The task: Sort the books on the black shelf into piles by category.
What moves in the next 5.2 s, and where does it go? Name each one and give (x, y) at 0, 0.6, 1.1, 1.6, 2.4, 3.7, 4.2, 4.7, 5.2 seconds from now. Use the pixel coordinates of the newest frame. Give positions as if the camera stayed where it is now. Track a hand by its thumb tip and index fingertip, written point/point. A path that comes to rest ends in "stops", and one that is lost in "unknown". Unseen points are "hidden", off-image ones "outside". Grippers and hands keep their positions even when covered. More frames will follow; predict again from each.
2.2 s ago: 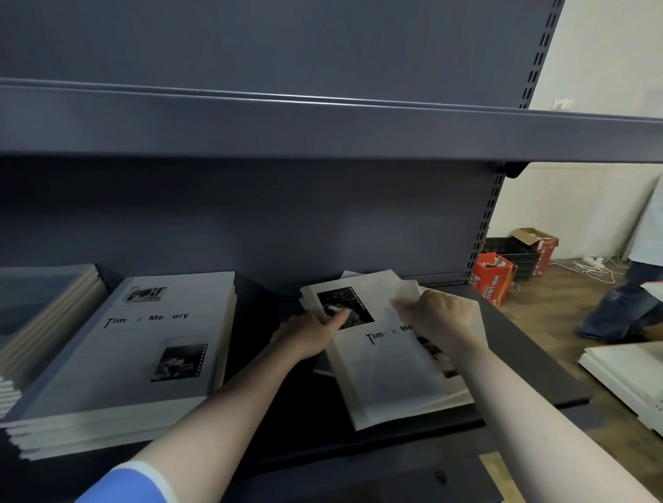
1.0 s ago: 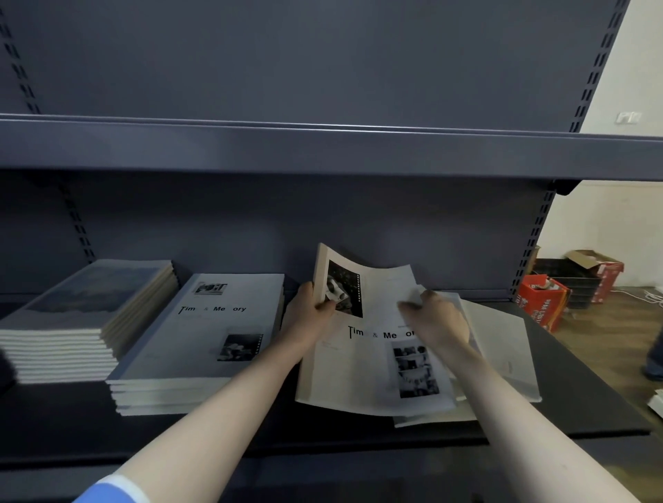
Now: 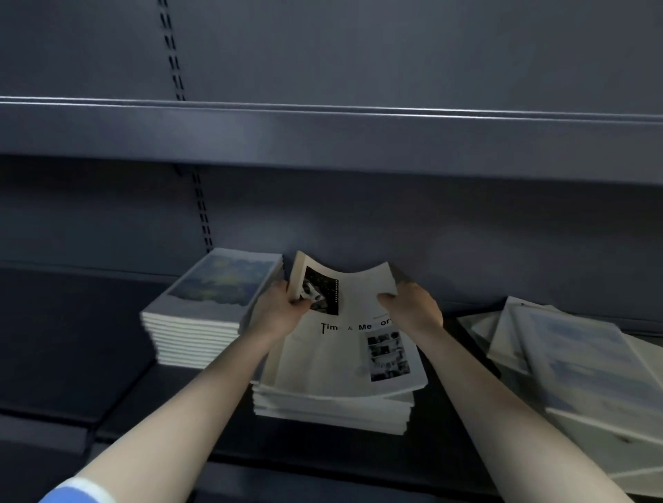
small blue Fine Day book: (590, 368) (590, 368) (590, 368) (590, 368) (552, 361) (559, 352) (473, 307) (297, 284) (245, 291)
left hand: (310, 299)/(302, 290) (298, 294)/(289, 295) (304, 298)/(297, 286) (322, 285)/(310, 276) (529, 330)/(488, 320) (574, 345)/(541, 333) (468, 300)/(442, 288) (261, 277)/(249, 276) (206, 283)/(188, 277)
right hand: (383, 292)/(393, 299) (383, 296)/(394, 302) (392, 296)/(391, 304) (408, 288)/(412, 298) (607, 355)/(635, 351) (604, 340)/(610, 347) (493, 286)/(504, 302) (302, 262)/(330, 274) (243, 276)/(277, 285)

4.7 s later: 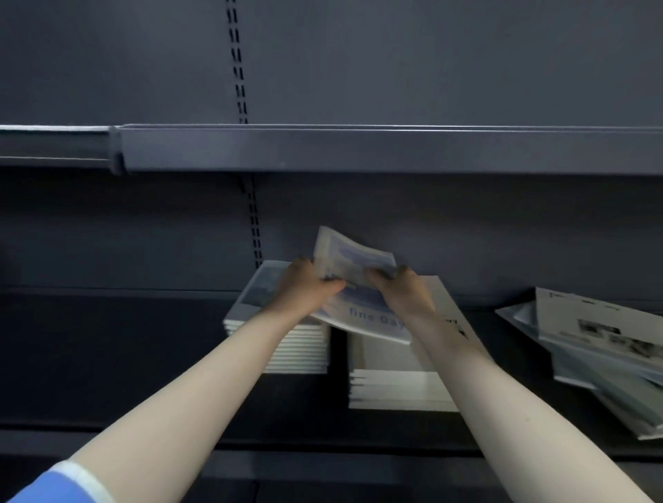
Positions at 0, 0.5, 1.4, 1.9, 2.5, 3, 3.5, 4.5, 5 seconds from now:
small blue Fine Day book: (358, 287) (305, 297) (291, 293) (295, 292) (267, 289) stops
white Time & Memory book with photo collage: (606, 332) (606, 332) (606, 332) (606, 332) (606, 332) (606, 332) (589, 343) (570, 367) (571, 362)
left hand: (344, 279)/(327, 280) (285, 290)/(267, 285) (269, 284)/(256, 278) (266, 284)/(255, 282) (333, 267)/(304, 245) (522, 290)/(475, 263) (585, 337)/(535, 324) (555, 333)/(512, 330) (549, 336)/(514, 331)
right hand: (370, 265)/(388, 276) (310, 282)/(335, 290) (301, 270)/(329, 272) (308, 271)/(328, 275) (372, 263)/(385, 266) (540, 291)/(549, 287) (623, 324)/(624, 326) (628, 322)/(648, 330) (595, 321)/(633, 339)

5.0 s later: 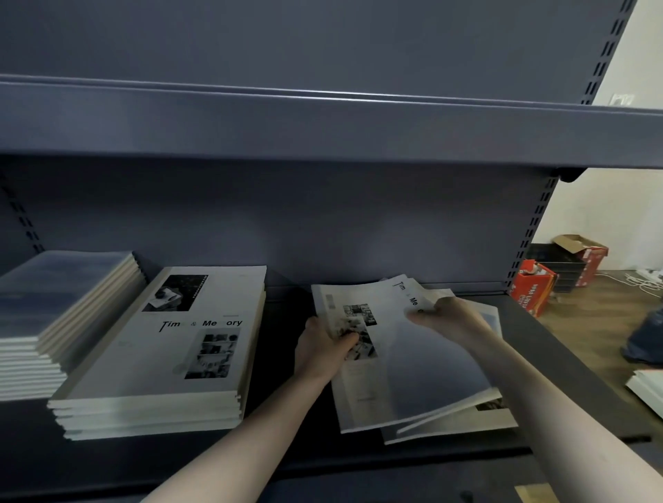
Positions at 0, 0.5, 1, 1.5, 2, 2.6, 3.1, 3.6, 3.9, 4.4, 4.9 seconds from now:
white Time & Memory book with photo collage: (399, 349) (389, 336) (380, 321) (286, 314) (206, 341) (207, 338) (199, 326) (182, 322) stops
left hand: (352, 331)/(328, 325) (357, 332)/(333, 328) (344, 308)/(320, 298) (232, 302)/(218, 293) (132, 328)/(101, 342) (141, 320)/(127, 329) (139, 312)/(130, 325) (224, 299)/(206, 283) (323, 305)/(302, 277) (391, 336)/(356, 318) (391, 343)/(357, 337)
right hand: (408, 310)/(436, 328) (410, 306)/(430, 315) (394, 286)/(405, 290) (301, 278)/(304, 275) (226, 305)/(233, 303) (240, 296)/(249, 296) (240, 288)/(255, 286) (329, 296)/(346, 289) (416, 318)/(433, 314) (447, 320)/(460, 327) (436, 326)/(466, 319)

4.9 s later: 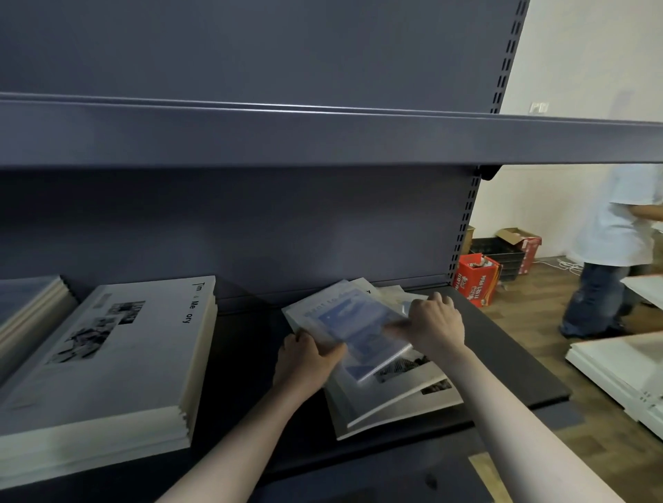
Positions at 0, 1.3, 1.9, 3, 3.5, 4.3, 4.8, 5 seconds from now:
small blue sky-cover book: (359, 329) (305, 317) (131, 312) outside outside outside stops
left hand: (342, 342)/(311, 341) (270, 319)/(263, 318) (55, 312)/(42, 319) outside outside outside (242, 299)/(209, 268) (300, 315)/(266, 287)
right hand: (383, 321)/(411, 312) (314, 290)/(328, 298) (155, 269)/(186, 267) outside/(35, 306) outside/(59, 282) (71, 282)/(110, 277) (305, 297)/(326, 287) (353, 305)/(370, 297)

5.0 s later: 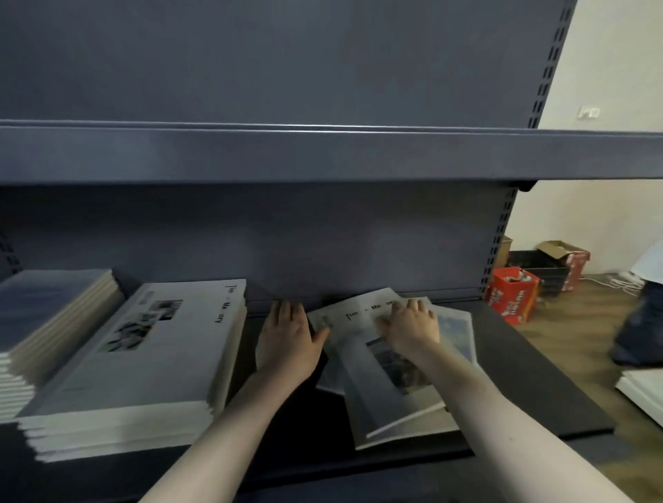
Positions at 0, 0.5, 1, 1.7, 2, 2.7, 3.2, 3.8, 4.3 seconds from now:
white Time & Memory book with beach photo: (383, 358) (387, 358) (380, 350) (239, 333) (185, 353) (189, 341) (187, 339) (160, 341) (160, 341)
left hand: (326, 321)/(295, 292) (365, 347)/(327, 361) (336, 329)/(317, 320) (180, 307)/(172, 306) (119, 327)/(98, 339) (112, 328)/(111, 307) (104, 324)/(120, 312) (259, 321)/(223, 278) (370, 357)/(328, 322)
right hand: (379, 314)/(397, 307) (392, 317)/(426, 315) (386, 315)/(413, 310) (261, 297)/(285, 293) (214, 319)/(232, 316) (217, 304)/(240, 305) (222, 300)/(238, 309) (315, 325)/(342, 297) (399, 335)/(435, 316)

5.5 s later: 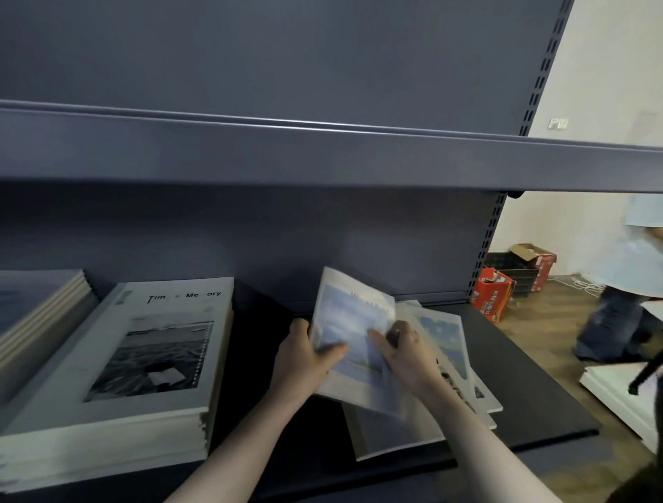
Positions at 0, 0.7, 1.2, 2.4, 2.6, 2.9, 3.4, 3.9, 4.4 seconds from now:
small pale blue landscape book: (357, 342) (248, 319) (128, 328) (26, 316) (29, 314) (28, 313) (3, 300) stops
left hand: (345, 341)/(314, 336) (210, 315)/(181, 328) (69, 327)/(38, 346) outside outside outside (77, 285)/(49, 262) (245, 302)/(211, 269) (362, 337)/(324, 311)
right hand: (370, 330)/(388, 340) (258, 296)/(281, 291) (129, 304)/(170, 293) (10, 291)/(74, 279) (15, 288)/(80, 277) (12, 294)/(72, 289) (134, 292)/(170, 275) (304, 309)/(329, 288) (408, 332)/(429, 317)

